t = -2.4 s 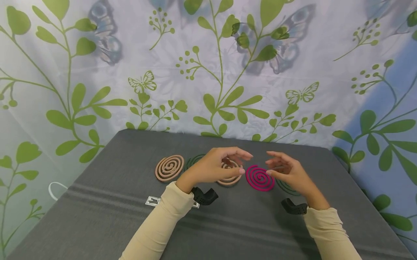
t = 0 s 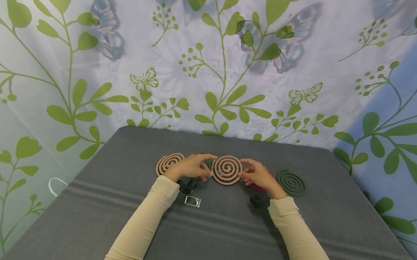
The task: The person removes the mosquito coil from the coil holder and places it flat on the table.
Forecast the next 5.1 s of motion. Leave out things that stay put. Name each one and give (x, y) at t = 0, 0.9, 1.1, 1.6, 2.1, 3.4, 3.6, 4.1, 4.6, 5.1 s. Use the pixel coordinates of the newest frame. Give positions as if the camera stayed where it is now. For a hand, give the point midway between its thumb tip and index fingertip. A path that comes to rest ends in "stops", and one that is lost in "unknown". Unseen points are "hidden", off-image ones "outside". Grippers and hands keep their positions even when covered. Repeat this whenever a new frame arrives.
tan spiral mosquito coil: (227, 170) (229, 171) (229, 171) (228, 170) (230, 165) (228, 168) (227, 172) (225, 184) (224, 193) (222, 197)
left hand: (218, 167) (222, 172) (223, 171) (220, 166) (220, 163) (218, 166) (217, 170) (215, 182) (212, 189) (212, 193)
right hand: (242, 168) (243, 170) (243, 171) (244, 170) (246, 164) (245, 169) (244, 173) (241, 185) (240, 192) (238, 197)

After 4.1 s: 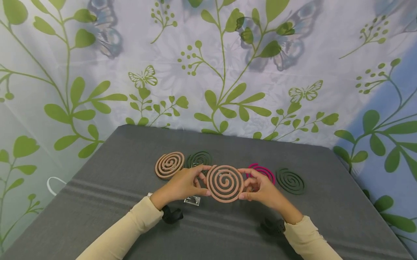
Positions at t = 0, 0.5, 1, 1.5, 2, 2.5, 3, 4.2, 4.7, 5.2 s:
tan spiral mosquito coil: (225, 183) (224, 192) (222, 196) (222, 199) stops
left hand: (214, 181) (212, 188) (212, 192) (211, 195) (210, 197) (210, 197) (211, 195) (194, 169) (193, 165) (192, 165)
right hand: (240, 184) (240, 191) (237, 196) (237, 198) (238, 199) (238, 199) (238, 197) (230, 182) (223, 173) (215, 164)

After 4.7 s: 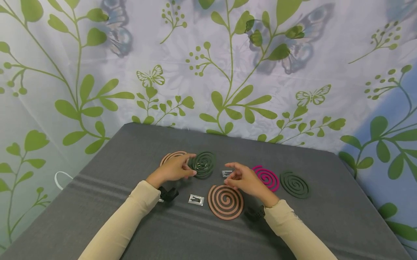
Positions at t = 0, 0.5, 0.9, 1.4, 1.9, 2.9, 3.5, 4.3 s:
dark green spiral mosquito coil: (203, 165) (203, 165) (203, 165) (202, 164) (203, 164) (205, 160) (211, 158) (220, 163)
left hand: (198, 165) (197, 165) (198, 166) (198, 166) (198, 166) (196, 161) (201, 158) (209, 161)
right hand: (227, 174) (220, 165) (218, 161) (215, 161) (216, 163) (220, 158) (226, 158) (236, 164)

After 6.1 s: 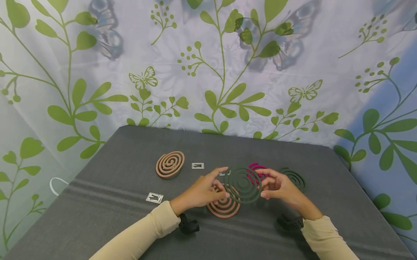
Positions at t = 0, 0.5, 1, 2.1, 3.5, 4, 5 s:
dark green spiral mosquito coil: (245, 185) (252, 192) (259, 196) (261, 202) (259, 206) stops
left hand: (232, 182) (242, 188) (248, 192) (250, 200) (250, 202) (248, 200) (226, 176)
right hand: (261, 184) (267, 190) (274, 193) (275, 200) (279, 197) (276, 191) (260, 184)

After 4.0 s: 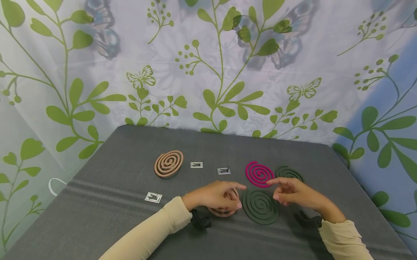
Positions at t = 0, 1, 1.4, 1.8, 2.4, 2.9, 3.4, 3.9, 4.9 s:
left hand: (247, 199) (224, 176) (212, 165) (202, 159) (184, 150) (168, 146) (161, 148) (158, 152) (157, 157)
right hand: (275, 190) (258, 183) (251, 181) (242, 178) (230, 174) (220, 173) (210, 173) (203, 168) (190, 162)

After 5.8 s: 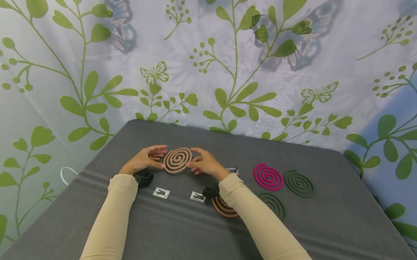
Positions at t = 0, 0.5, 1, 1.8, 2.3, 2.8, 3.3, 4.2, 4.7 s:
tan spiral mosquito coil: (177, 160) (177, 160) (177, 160) (178, 155) (181, 152) (186, 151) (192, 151) (207, 155) (218, 160)
left hand: (167, 157) (167, 158) (168, 159) (168, 155) (171, 151) (175, 149) (182, 148) (197, 151) (208, 156)
right hand: (191, 157) (191, 159) (191, 160) (192, 155) (196, 152) (202, 151) (209, 151) (224, 155) (234, 160)

